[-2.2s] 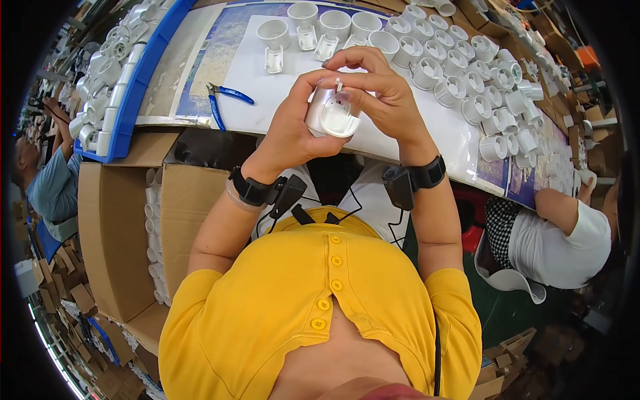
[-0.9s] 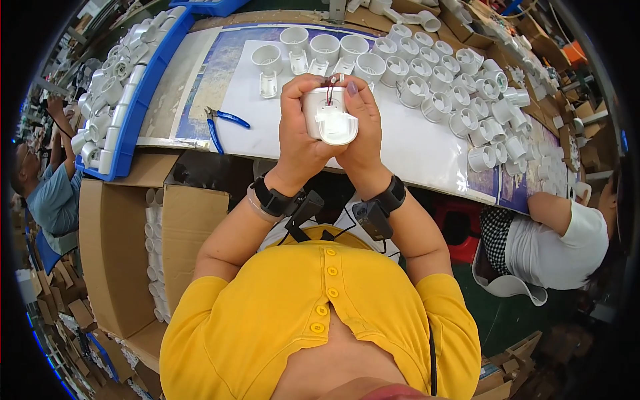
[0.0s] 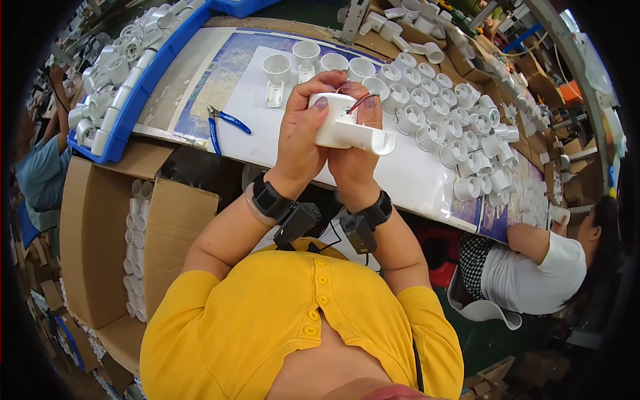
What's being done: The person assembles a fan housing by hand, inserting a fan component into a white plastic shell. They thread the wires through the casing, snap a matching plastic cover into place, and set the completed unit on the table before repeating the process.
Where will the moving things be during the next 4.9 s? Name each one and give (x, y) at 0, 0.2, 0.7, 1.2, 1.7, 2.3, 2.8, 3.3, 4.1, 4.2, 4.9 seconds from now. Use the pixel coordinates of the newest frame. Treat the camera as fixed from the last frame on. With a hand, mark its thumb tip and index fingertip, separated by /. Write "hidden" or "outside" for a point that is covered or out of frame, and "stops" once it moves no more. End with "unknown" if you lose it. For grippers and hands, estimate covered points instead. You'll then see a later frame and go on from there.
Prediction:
white plastic fan housing with wires: (338, 122) (337, 117) (311, 117) (305, 125) (308, 121) (321, 106) (323, 111) (311, 120) (310, 133) (309, 131) (331, 112)
left hand: (322, 105)/(330, 85) (315, 96)/(322, 83) (279, 92)/(305, 83) (286, 105)/(297, 95) (280, 96)/(299, 90) (303, 96)/(305, 81) (317, 103)/(321, 76) (330, 117)/(324, 92) (329, 138)/(317, 96) (330, 138)/(316, 100) (313, 172)/(311, 120)
right hand: (370, 98)/(351, 96) (359, 101)/(347, 90) (310, 153)/(335, 96) (305, 156)/(319, 99) (305, 156)/(322, 97) (321, 104)/(326, 81) (346, 103)/(343, 81) (342, 104)/(332, 91) (330, 113)/(317, 101) (337, 113)/(326, 96) (329, 111)/(333, 74)

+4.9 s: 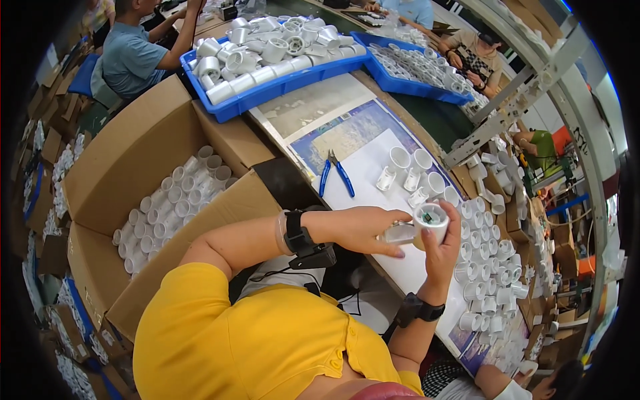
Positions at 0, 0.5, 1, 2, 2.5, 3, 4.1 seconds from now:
white plastic fan housing with wires: (427, 224) (346, 103) (363, 87) (354, 84) stops
white plastic fan housing with grille: (397, 162) (397, 162) (397, 162) (397, 162) (397, 167) (401, 205) (378, 218)
left hand: (398, 259)/(409, 220) (338, 120)/(336, 114) (354, 100)/(348, 91) (204, 201)/(214, 194) (288, 201)/(301, 189) (392, 208)/(401, 188) (369, 202)/(382, 215)
right hand: (431, 224)/(445, 199) (426, 227)/(428, 210) (398, 259)/(398, 252) (400, 191)/(408, 176) (391, 176)/(407, 148) (411, 257)/(448, 240) (523, 288)/(520, 279)

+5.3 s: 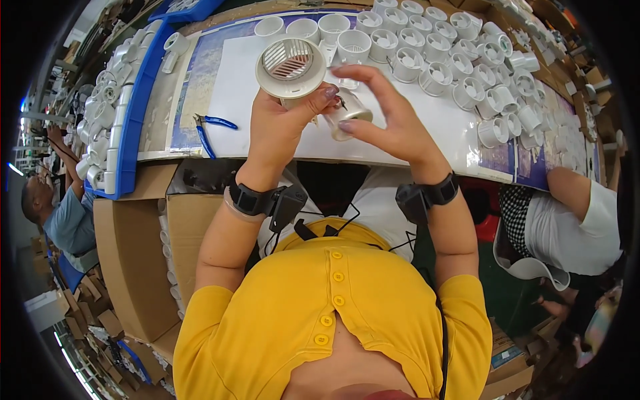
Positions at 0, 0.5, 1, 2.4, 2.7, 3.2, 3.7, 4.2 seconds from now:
white plastic fan housing with grille: (290, 70) (277, 84) (272, 88) (292, 83) (294, 94) (282, 89) (274, 97) (288, 79)
round white fan component with wires: (349, 114) (348, 126) (350, 130) (340, 142) (340, 142) (349, 117) (335, 122) (327, 116)
left hand: (327, 96)/(318, 73) (309, 107)/(297, 86) (308, 111)/(305, 90) (296, 99)/(285, 88) (302, 105)/(292, 100) (286, 107)/(282, 99) (276, 109)/(274, 101) (288, 97)/(281, 81)
right hand: (348, 121)/(344, 78) (327, 119)/(325, 110) (331, 113)/(326, 111) (332, 87)/(328, 81) (346, 98)/(342, 82) (340, 128)/(338, 95) (328, 114)/(322, 109) (323, 95)/(315, 90)

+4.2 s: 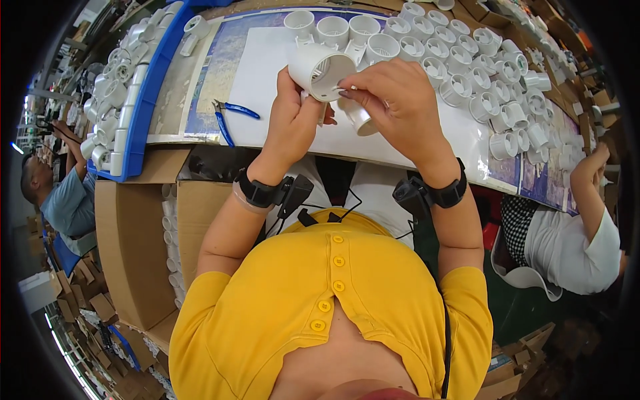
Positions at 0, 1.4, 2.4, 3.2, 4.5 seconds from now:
white plastic fan housing with grille: (321, 72) (346, 90) hidden (341, 92) (341, 89)
round white fan component with wires: (361, 114) (371, 129) (366, 130) (362, 127) (361, 124)
left hand: (319, 90)/(312, 74) (343, 111)/(336, 72) unknown
right hand: (357, 93)/(351, 87) (366, 111)/(360, 110) (362, 109)/(354, 98) (360, 109)/(353, 99) (357, 116)/(354, 100)

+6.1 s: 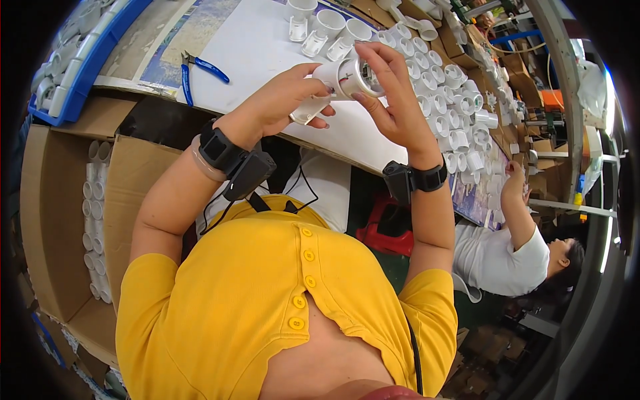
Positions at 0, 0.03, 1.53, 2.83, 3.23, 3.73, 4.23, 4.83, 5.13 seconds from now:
white plastic fan housing with grille: (329, 82) (328, 83) (322, 105) (325, 112) (339, 115) (353, 95) (348, 97) (345, 102) (329, 83)
round white fan component with wires: (359, 78) (357, 79) (343, 99) (337, 103) (356, 103) (360, 69) (352, 66) (342, 62) (338, 61)
left hand: (329, 88)/(327, 67) (327, 88)/(328, 70) (319, 111)/(315, 105) (316, 123)/(315, 117) (319, 107)/(317, 106) (348, 55)/(365, 67) (346, 53)/(361, 69) (337, 57)/(351, 63) (335, 55)/(338, 50)
right hand: (358, 93)/(357, 49) (358, 92)/(356, 49) (342, 115)/(334, 83) (336, 118)/(324, 85) (349, 128)/(340, 83) (370, 77)/(354, 53) (364, 75)/(347, 61) (357, 76)/(343, 55) (374, 96)/(369, 68)

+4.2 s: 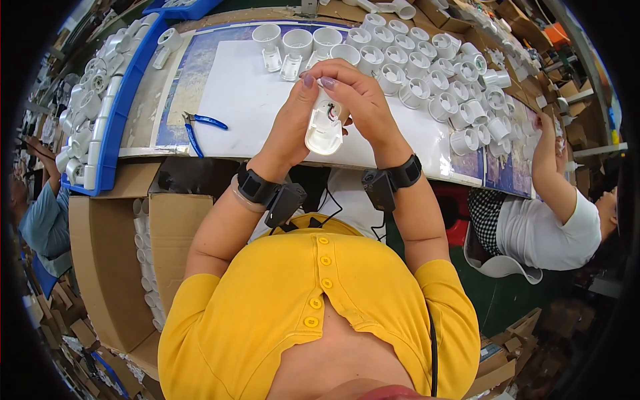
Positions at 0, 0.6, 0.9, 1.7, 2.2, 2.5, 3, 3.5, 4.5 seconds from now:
white plastic fan housing with grille: (326, 112) (328, 117) (307, 104) (304, 107) (304, 120) (304, 122) (294, 126) (285, 138) (321, 130)
round white fan component with wires: (319, 81) (310, 81) (306, 81) (307, 85) (310, 97) (310, 98) hidden hidden hidden
left hand: (304, 73)/(335, 79) (304, 78)/(326, 76) (298, 78)/(304, 70) (303, 89)/(294, 74) (316, 139)/(305, 91) (317, 143)/(305, 94) (311, 146)/(294, 94) (299, 153)/(284, 112) (338, 155)/(324, 104)
right hand: (330, 86)/(310, 79) (324, 89)/(305, 75) (342, 103)/(326, 79) (324, 105)/(324, 104) (327, 113)/(327, 110) (334, 102)/(327, 100) (322, 110)/(314, 101) (301, 102)/(301, 99) (339, 99)/(335, 95)

